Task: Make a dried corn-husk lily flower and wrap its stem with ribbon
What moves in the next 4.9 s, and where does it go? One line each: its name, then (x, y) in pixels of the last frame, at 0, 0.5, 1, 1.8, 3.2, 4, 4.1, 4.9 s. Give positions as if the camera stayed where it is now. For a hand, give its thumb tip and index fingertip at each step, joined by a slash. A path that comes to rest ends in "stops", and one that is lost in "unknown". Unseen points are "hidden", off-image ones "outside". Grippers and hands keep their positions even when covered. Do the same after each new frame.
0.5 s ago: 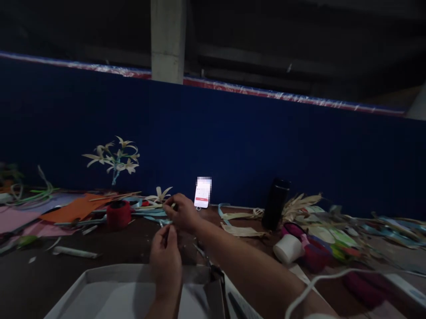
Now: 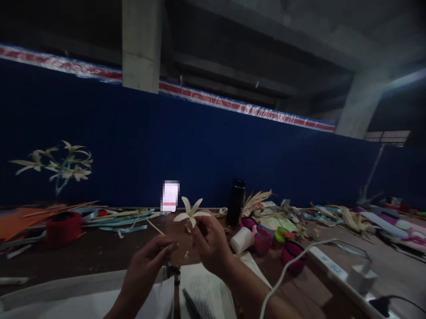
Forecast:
corn-husk lily flower: (191, 213) (205, 218) (199, 222) (197, 223) (225, 208) (216, 221) (215, 221) (215, 227)
left hand: (175, 245)/(175, 245) (177, 248)/(174, 243) (189, 258)/(189, 256) (191, 260)/(191, 256) (220, 271)/(216, 269) (218, 276)/(215, 275) (217, 276)/(214, 273) (219, 278)/(217, 277)
right hand: (194, 226)/(189, 226) (203, 236)/(203, 233) (201, 234)/(200, 231) (199, 234)/(199, 232) (228, 230)/(225, 226) (221, 240)/(217, 237) (221, 241)/(216, 238) (220, 241)/(216, 241)

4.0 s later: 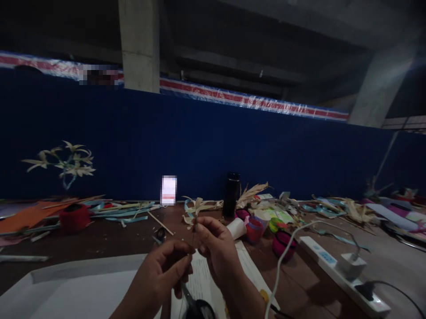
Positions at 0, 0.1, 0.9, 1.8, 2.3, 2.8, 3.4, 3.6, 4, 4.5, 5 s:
corn-husk lily flower: (196, 208) (196, 208) (196, 214) (188, 213) (184, 215) (187, 212) (191, 206) (193, 205) (194, 205) (195, 205) (191, 207)
left hand: (193, 255)/(193, 254) (193, 255)/(193, 253) (194, 257)/(195, 256) (188, 225)/(192, 224) (189, 223)/(188, 232) (188, 221)/(186, 228) (191, 216)/(192, 222) (193, 216)/(195, 220) (195, 217)/(194, 219) (197, 216)/(196, 220) (195, 217)/(191, 224)
right hand: (198, 225)/(196, 223) (198, 225)/(196, 223) (197, 225)/(195, 226) (192, 228)/(191, 215) (190, 228)/(189, 219) (191, 229)/(191, 238) (193, 224)/(192, 230) (194, 223)/(194, 228) (194, 224)/(194, 228) (197, 222)/(197, 228) (196, 225)/(195, 235)

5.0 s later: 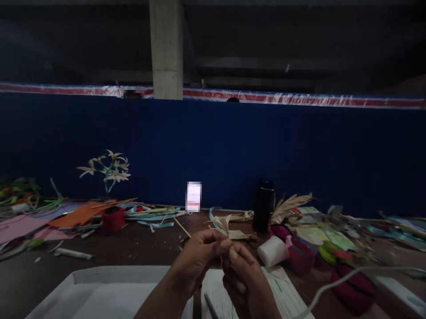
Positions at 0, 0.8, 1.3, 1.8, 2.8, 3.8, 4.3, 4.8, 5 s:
corn-husk lily flower: (225, 225) (209, 227) (220, 232) (225, 235) (227, 235) (226, 235) (212, 224) (201, 218) (198, 215)
left hand: (232, 241)/(226, 247) (217, 238)/(216, 245) (225, 248)/(220, 251) (229, 250)/(224, 258) (229, 254)/(225, 265) (228, 251)/(224, 258) (215, 241)/(213, 241) (204, 231)/(204, 232) (202, 229)/(202, 230)
right hand: (232, 250)/(231, 262) (224, 250)/(223, 251) (227, 245)/(224, 246) (228, 247)/(226, 248) (230, 250)/(226, 250) (231, 249)/(227, 249) (214, 268)/(216, 265) (207, 279)/(212, 287) (208, 286)/(208, 292)

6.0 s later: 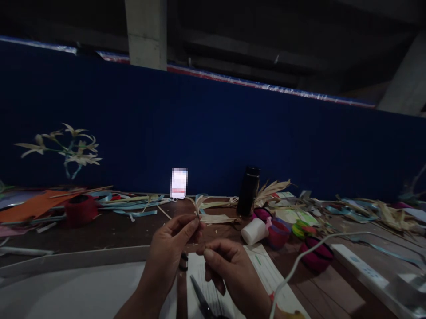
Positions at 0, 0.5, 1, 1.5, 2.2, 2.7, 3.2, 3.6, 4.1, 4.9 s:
corn-husk lily flower: (196, 205) (197, 206) (198, 207) (197, 207) (198, 208) (198, 209) (198, 208) (197, 208) (176, 196) (187, 202)
left hand: (198, 221)/(197, 218) (200, 222)/(198, 219) (200, 223)/(199, 221) (202, 223)/(200, 225) (202, 227)/(199, 228) (203, 226)/(197, 227) (203, 225)/(198, 227) (200, 222)/(196, 223) (178, 213)/(178, 209) (189, 221)/(188, 216)
right hand: (206, 250)/(202, 257) (207, 249)/(201, 255) (206, 248)/(200, 252) (204, 249)/(197, 253) (201, 250)/(193, 257) (200, 251)/(193, 258) (199, 251)/(193, 259) (200, 248)/(194, 259) (220, 230)/(214, 234) (274, 313)/outside

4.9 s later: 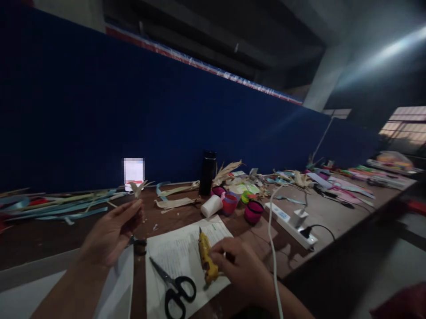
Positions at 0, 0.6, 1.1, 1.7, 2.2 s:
corn-husk lily flower: (138, 189) (143, 191) (141, 191) (151, 194) (150, 194)
yellow hot glue gun: (208, 257) (208, 257) (208, 257) (208, 257) (202, 237)
left hand: (141, 207)/(140, 202) (148, 209)/(145, 204) (145, 209)/(144, 203) (152, 209)/(151, 205) (152, 210)/(150, 207)
right hand: (215, 256)/(211, 262) (250, 263)/(243, 268) unknown

